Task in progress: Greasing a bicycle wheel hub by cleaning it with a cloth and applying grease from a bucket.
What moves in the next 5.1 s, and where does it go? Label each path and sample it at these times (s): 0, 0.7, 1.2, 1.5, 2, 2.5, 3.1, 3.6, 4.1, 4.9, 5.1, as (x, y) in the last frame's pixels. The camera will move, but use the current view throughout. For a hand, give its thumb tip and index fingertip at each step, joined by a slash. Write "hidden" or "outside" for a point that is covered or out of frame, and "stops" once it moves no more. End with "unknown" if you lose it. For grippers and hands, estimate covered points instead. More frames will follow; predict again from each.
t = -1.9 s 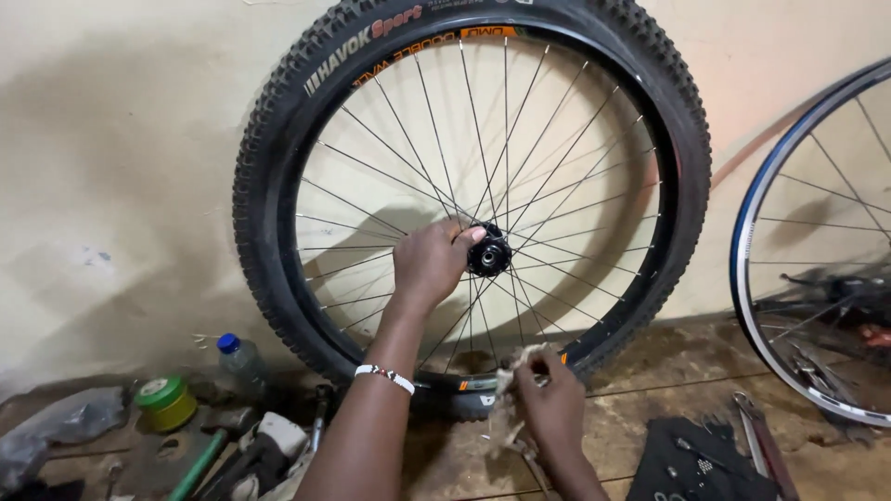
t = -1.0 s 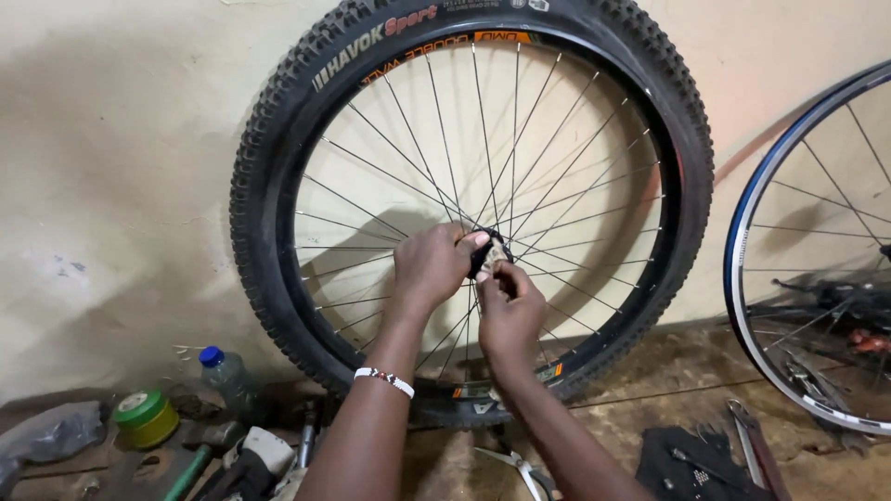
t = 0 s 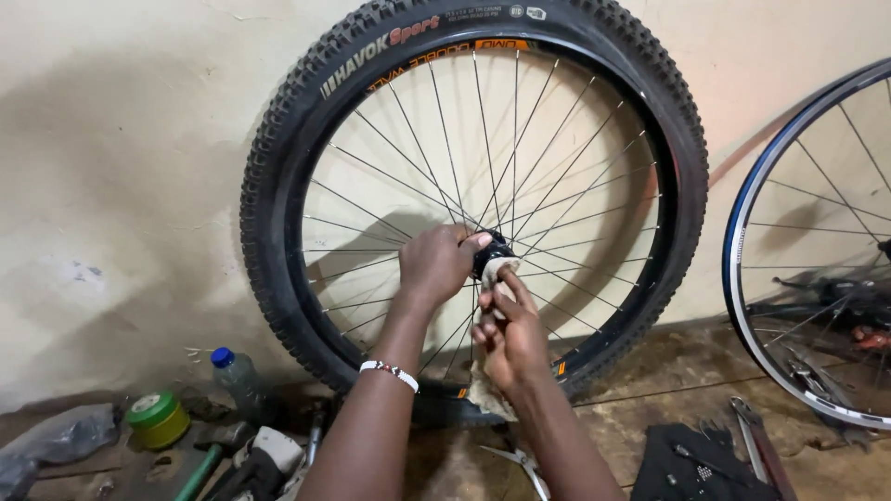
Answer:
beige cloth rag: (487, 365) (504, 364) (490, 362) (454, 351) (468, 359) (489, 358) (493, 364) (467, 363) (462, 357) (465, 347) (457, 345)
right hand: (501, 291)/(500, 269) (494, 272)/(501, 261) (492, 268)/(501, 269) (492, 270)/(492, 282) (495, 301)/(485, 313) (521, 284)/(524, 266) (495, 287)/(488, 272) (481, 276)/(486, 270) (480, 277)/(484, 268) (486, 278)/(488, 266) (483, 263)/(489, 269)

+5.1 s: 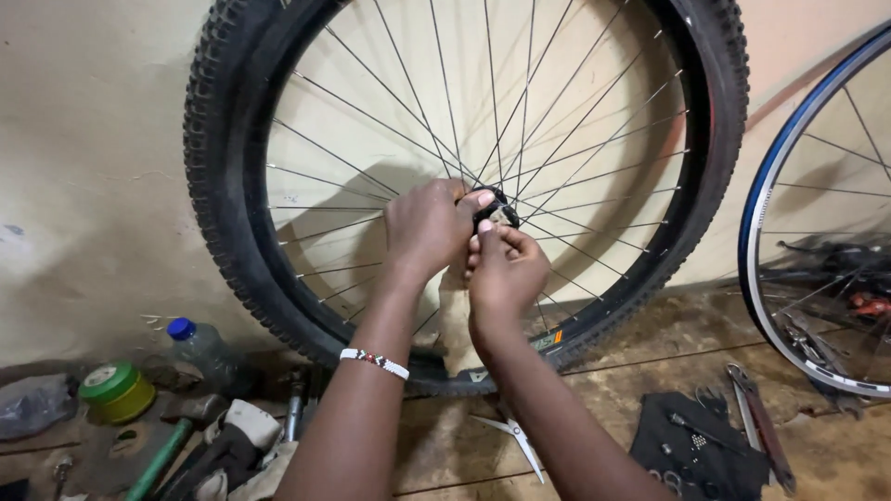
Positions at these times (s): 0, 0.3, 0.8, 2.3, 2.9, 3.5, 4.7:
beige cloth rag: (457, 317) (456, 316) (456, 322) (506, 368) (542, 372) (539, 388) hidden
scissors with dark handles: (519, 438) (519, 438) (519, 438) (519, 438) (519, 438) hidden (555, 360)
left hand: (483, 199)/(474, 216) (481, 199)/(471, 217) (482, 200)/(469, 218) (483, 192)/(468, 216) (485, 242)/(471, 214) (500, 429)/(507, 423) (484, 326)/(487, 322)
right hand: (488, 226)/(494, 233) (488, 239)/(491, 228) (485, 225)/(495, 233) (506, 330)/(510, 331) (553, 376)/(567, 355) (533, 445)/(547, 444) (547, 299)/(495, 326)

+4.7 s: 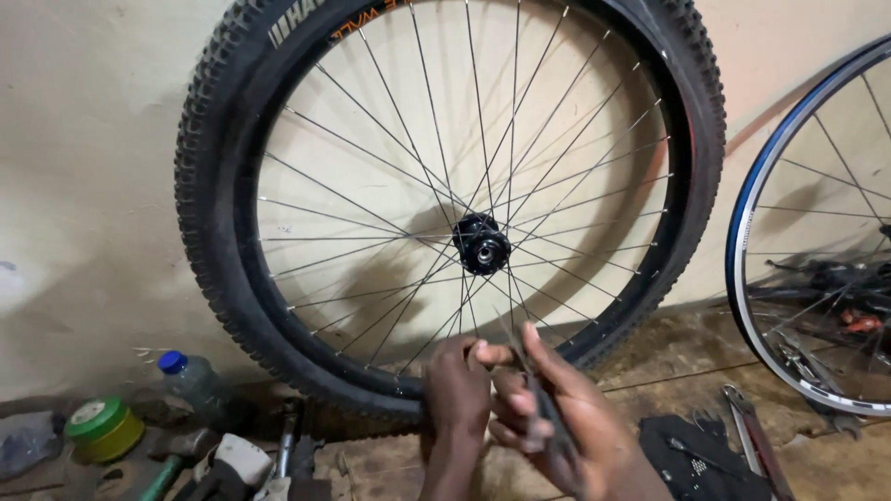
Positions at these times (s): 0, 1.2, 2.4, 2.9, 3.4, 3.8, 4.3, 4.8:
beige cloth rag: hidden (486, 436) (486, 436) (486, 436) (502, 443) (501, 383) (472, 294) (471, 346)
scissors with dark handles: (543, 404) (505, 273) (526, 377) (536, 464) (552, 479) stops
left hand: (476, 350)/(478, 345) (464, 272)/(454, 254) (464, 275)/(451, 251) (456, 350)/(447, 340) (492, 441)/(491, 433) (433, 308)/(439, 295) (446, 279)/(440, 256) (442, 277)/(443, 248)
right hand: (537, 329)/(483, 358) (501, 283)/(497, 273) (528, 350)/(532, 355) (535, 431)/(546, 429) (503, 430)/(508, 425) (517, 316)/(539, 301) (483, 285)/(480, 261) (495, 313)/(481, 310)

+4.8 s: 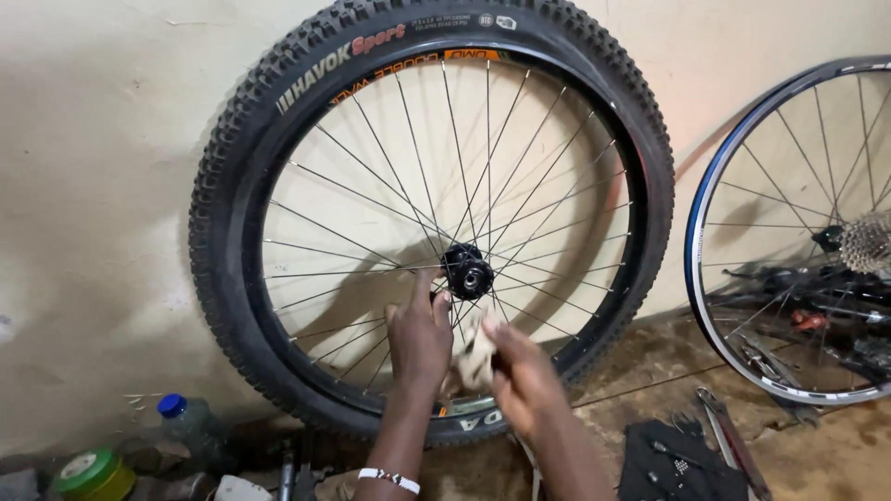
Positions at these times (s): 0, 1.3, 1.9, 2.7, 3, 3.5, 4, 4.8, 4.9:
beige cloth rag: (473, 359) (523, 469) stops
left hand: (440, 300)/(440, 273) outside outside outside outside outside outside outside/(387, 492) outside/(387, 487)
right hand: (491, 329)/(478, 327) outside outside outside outside outside (490, 492)/(504, 472) (480, 485)/(500, 451) (479, 473)/(496, 434)

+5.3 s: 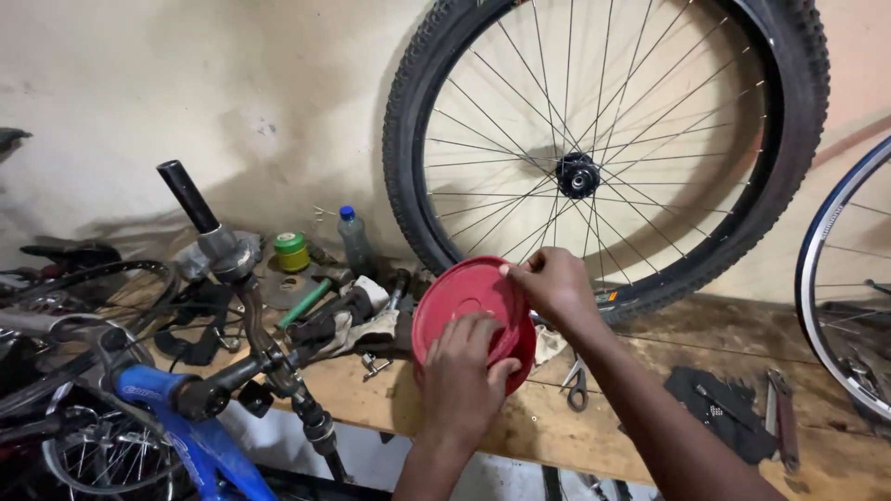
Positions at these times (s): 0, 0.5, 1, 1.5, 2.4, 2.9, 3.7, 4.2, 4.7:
red grease bucket: (480, 365) (470, 354) (467, 354) (465, 351) (461, 327) (462, 334) (460, 324) (468, 316) (471, 297)
round red lid: (468, 315) (427, 271) (326, 270) (294, 297) stops
left hand: (511, 365)/(499, 327) (429, 321)/(418, 320) (314, 279)/(307, 287) (291, 306)/(289, 316) (414, 307)/(412, 290) (414, 315)/(415, 295) (414, 305)/(413, 291) (435, 275)/(415, 266) (526, 203)/(532, 171)
right hand: (512, 274)/(524, 285) (517, 315)/(525, 335) (526, 321)/(515, 338) (527, 317)/(512, 343) (531, 311)/(537, 300) (437, 363)/(426, 365) (467, 305)/(453, 309) (581, 227)/(574, 214) (580, 210)/(577, 192)

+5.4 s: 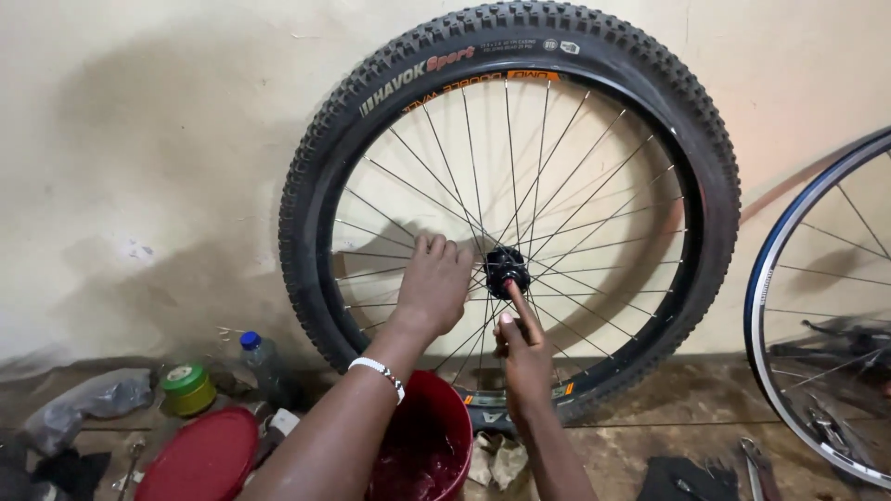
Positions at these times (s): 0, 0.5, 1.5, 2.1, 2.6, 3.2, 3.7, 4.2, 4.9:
left hand: (463, 290)/(456, 254) (457, 288)/(456, 266) (471, 297)/(441, 276) (473, 232)/(474, 222) (505, 224)/(515, 215) (505, 226)/(513, 230) (505, 228)/(513, 234) (507, 225)/(512, 230) (498, 275)/(477, 278)
right hand: (503, 319)/(512, 285) (488, 321)/(508, 286) (529, 326)/(550, 305) (527, 319)/(549, 298) (523, 316)/(525, 283) (516, 300)/(512, 274) (511, 301)/(509, 276) (516, 319)/(524, 296) (524, 322)/(546, 307)

